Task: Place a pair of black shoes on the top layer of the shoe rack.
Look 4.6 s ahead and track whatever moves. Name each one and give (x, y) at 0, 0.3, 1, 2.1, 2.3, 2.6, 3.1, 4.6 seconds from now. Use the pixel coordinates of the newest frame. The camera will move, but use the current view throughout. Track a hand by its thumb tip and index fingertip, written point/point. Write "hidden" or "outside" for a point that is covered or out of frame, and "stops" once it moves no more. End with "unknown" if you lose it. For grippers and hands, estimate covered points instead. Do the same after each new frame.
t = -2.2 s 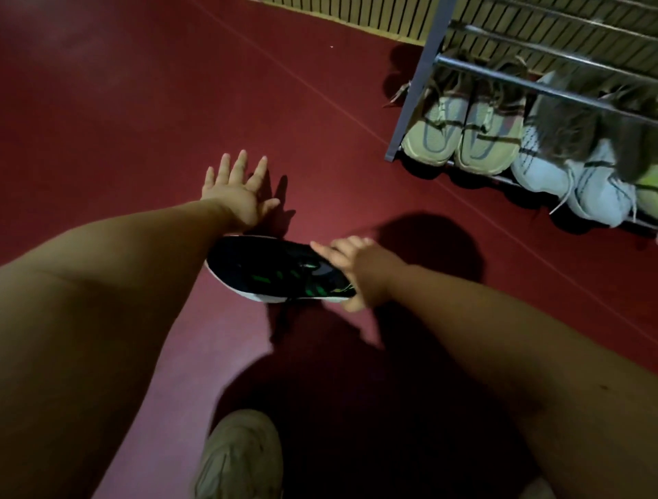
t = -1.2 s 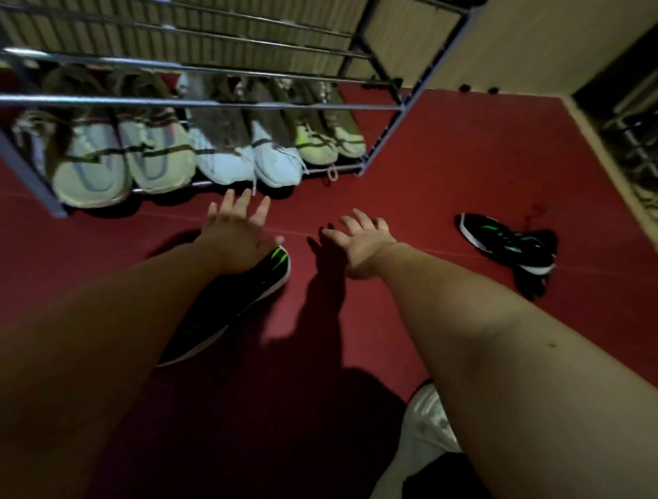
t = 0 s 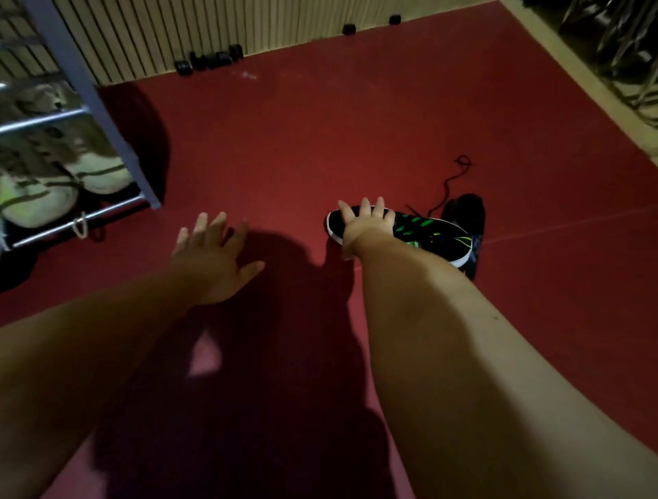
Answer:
black sneaker with green stripes: (403, 235) (400, 234) (386, 238) (125, 355) (120, 373) (120, 373) (123, 369) outside
left hand: (262, 258)/(245, 214) (265, 262)/(251, 218) (220, 295)/(204, 254) outside outside outside outside outside
right hand: (345, 250)/(345, 197) (346, 258)/(363, 206) (328, 258)/(346, 201) (112, 433)/(55, 368) (130, 436)/(50, 383) (143, 420)/(89, 347) (151, 385)/(88, 328) outside/(34, 277)

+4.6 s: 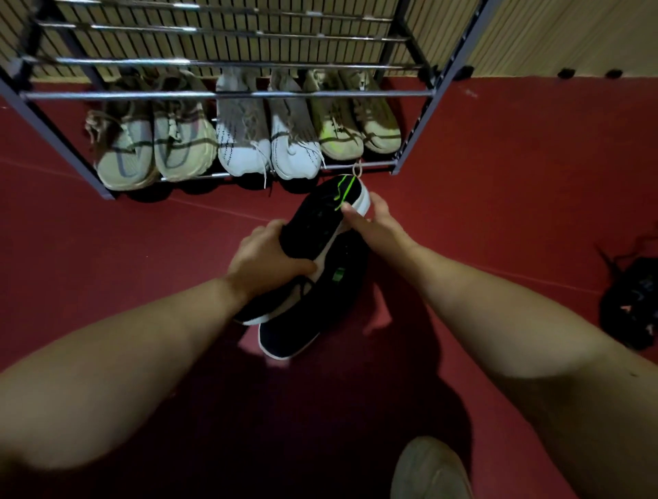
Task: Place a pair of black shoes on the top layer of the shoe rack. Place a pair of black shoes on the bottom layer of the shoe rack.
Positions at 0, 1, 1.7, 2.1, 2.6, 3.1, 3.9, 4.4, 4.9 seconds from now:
black sneaker with green stripes: (306, 242) (369, 290) (370, 285) (383, 283) (390, 268) (424, 175) (379, 40) (383, 41) (386, 43)
black sneaker with green stripes: (319, 300) (307, 269) (296, 267) (300, 265) (319, 249) (339, 165) (328, 36) stops
left hand: (316, 268)/(296, 232) (298, 315)/(283, 257) (301, 302)/(273, 247) (306, 302)/(274, 249) (330, 286)/(297, 237) (355, 232)/(308, 164) (373, 67)/(311, 43) (352, 96)/(329, 27) (222, 254)/(184, 198)
right hand: (334, 201)/(360, 190) (382, 273)/(393, 241) (342, 302)/(380, 261) (348, 314)/(387, 261) (371, 287)/(396, 246) (387, 221)/(429, 164) (367, 61)/(403, 24) (377, 86)/(396, 44) (236, 208)/(207, 178)

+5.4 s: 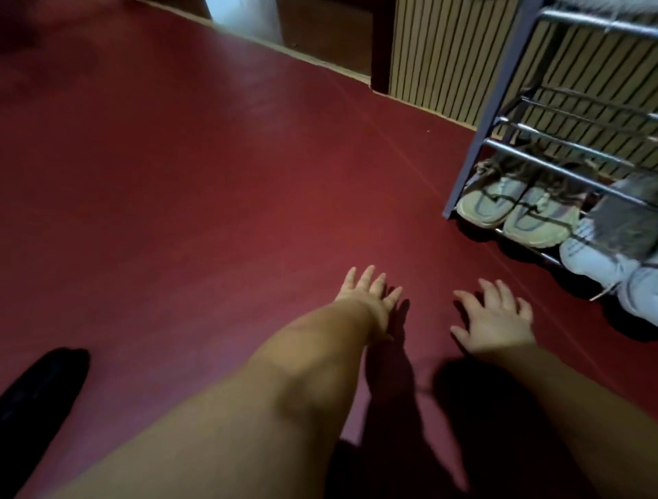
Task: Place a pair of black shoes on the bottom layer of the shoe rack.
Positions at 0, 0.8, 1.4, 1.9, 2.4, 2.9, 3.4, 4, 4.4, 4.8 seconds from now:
black shoe with red tabs: (36, 412) (36, 412) (50, 409) (201, 328) (366, 313) (508, 362) (497, 372) (486, 381) (480, 387) (480, 387)
left hand: (390, 334)/(397, 284) (164, 314)/(145, 269) (80, 392)/(71, 328) (222, 331)/(238, 278) (398, 357)/(461, 332) (597, 457)/outside outside outside outside (547, 365)/(572, 321)
right hand: (446, 322)/(454, 284) (177, 323)/(180, 285) (143, 346)/(144, 313) (268, 306)/(279, 271) (552, 406)/(568, 352) outside outside outside outside outside

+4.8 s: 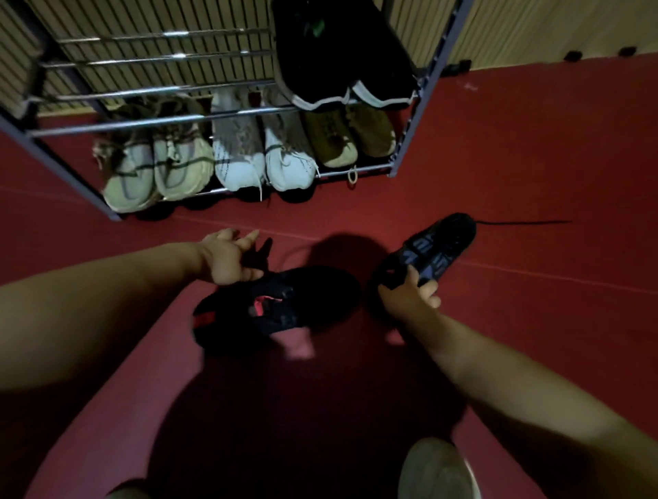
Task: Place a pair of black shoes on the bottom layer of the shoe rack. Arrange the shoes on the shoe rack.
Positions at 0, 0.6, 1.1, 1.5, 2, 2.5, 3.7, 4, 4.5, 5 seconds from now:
black shoe with blue and orange markings: (424, 257) (420, 264) (417, 264) (349, 234) (208, 301) (215, 304) (96, 175) (85, 77) (105, 65) (78, 62)
black shoe with red tabs: (276, 309) (277, 300) (290, 299) (280, 290) (280, 290) (279, 298) (210, 145) (188, 68) (199, 65) (154, 34)
left hand: (263, 273)/(257, 227) (295, 328)/(299, 263) (301, 289)/(330, 287) (204, 252)/(199, 201) (152, 313)/(145, 267) (261, 369)/(216, 298) (143, 247)/(93, 157) (142, 109)/(76, 41) (165, 101)/(125, 60) outside
right hand: (376, 283)/(407, 264) (409, 257)/(427, 230) (418, 283)/(379, 244) (351, 250)/(302, 243) (228, 335)/(191, 329) (264, 373)/(298, 303) (214, 243)/(248, 158) (173, 129)/(222, 60) (166, 95)/(210, 45) outside

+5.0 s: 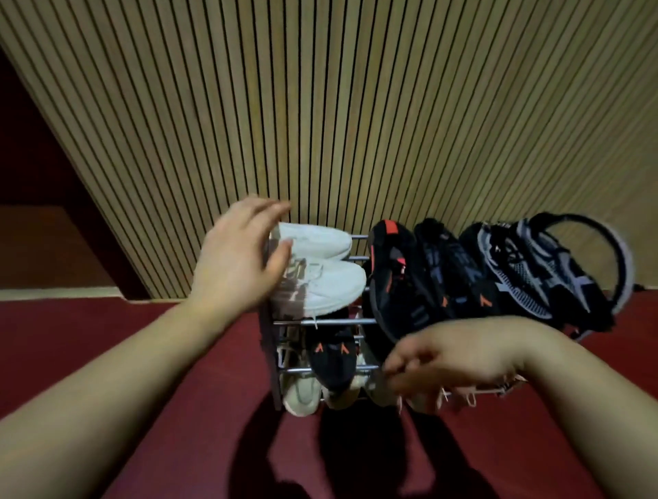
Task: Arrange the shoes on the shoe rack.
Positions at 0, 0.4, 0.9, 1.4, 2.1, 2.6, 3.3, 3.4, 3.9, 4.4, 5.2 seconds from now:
white lace-up sneaker: (303, 288) (303, 288) (323, 264) (375, 264) (438, 268) (433, 253) (439, 251) stops
white lace-up sneaker: (303, 242) (303, 242) (303, 242) (303, 242) (303, 242) (303, 242) (303, 242) (254, 241) (327, 262) (373, 246) (370, 262)
left hand: (294, 236)/(287, 203) (292, 226)/(277, 199) (295, 226)/(274, 203) (296, 229)/(280, 205) (298, 233)/(283, 210) (299, 233)/(284, 214) (299, 231)/(288, 209) (299, 233)/(287, 212) (302, 231)/(285, 214) (298, 231)/(284, 218) (300, 234)/(284, 219)
right hand: (385, 385)/(385, 385) (321, 317)/(327, 246) (354, 288)/(345, 226) (338, 304)/(328, 237) (401, 267)/(412, 247) (417, 293)/(407, 259) (298, 252)/(296, 215) (297, 250)/(297, 215) (341, 294)/(327, 231) (387, 241)/(344, 225) (344, 246)/(354, 229)

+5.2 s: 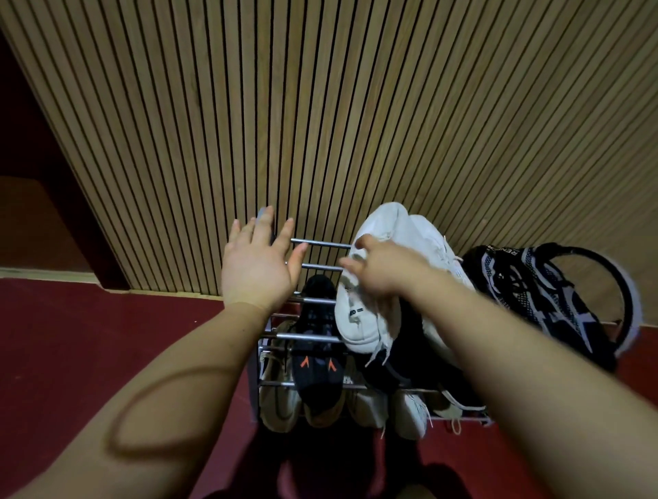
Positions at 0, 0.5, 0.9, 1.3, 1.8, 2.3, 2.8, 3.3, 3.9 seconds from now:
white lace-up sneaker: (440, 270) (440, 270) (440, 270) (440, 270) (440, 270) (450, 284) (446, 291) (449, 286) (350, 294)
white lace-up sneaker: (372, 280) (378, 285) (374, 280) (377, 277) (405, 295) (407, 293) (353, 293) (298, 297) (293, 293)
left hand: (300, 243)/(284, 224) (298, 242)/(283, 224) (297, 245)/(283, 227) (298, 246)/(283, 218) (320, 252)/(285, 212) (463, 367)/(428, 282) (388, 333)/(361, 275) (315, 385)/(315, 319) (318, 367)/(303, 293)
right hand: (345, 261)/(358, 242) (371, 325)/(352, 285) (362, 313)/(351, 283) (359, 313)/(350, 285) (419, 316)/(423, 272) (470, 325)/(455, 289) (448, 359)/(457, 304) (449, 342)/(460, 297) (360, 334)/(359, 302)

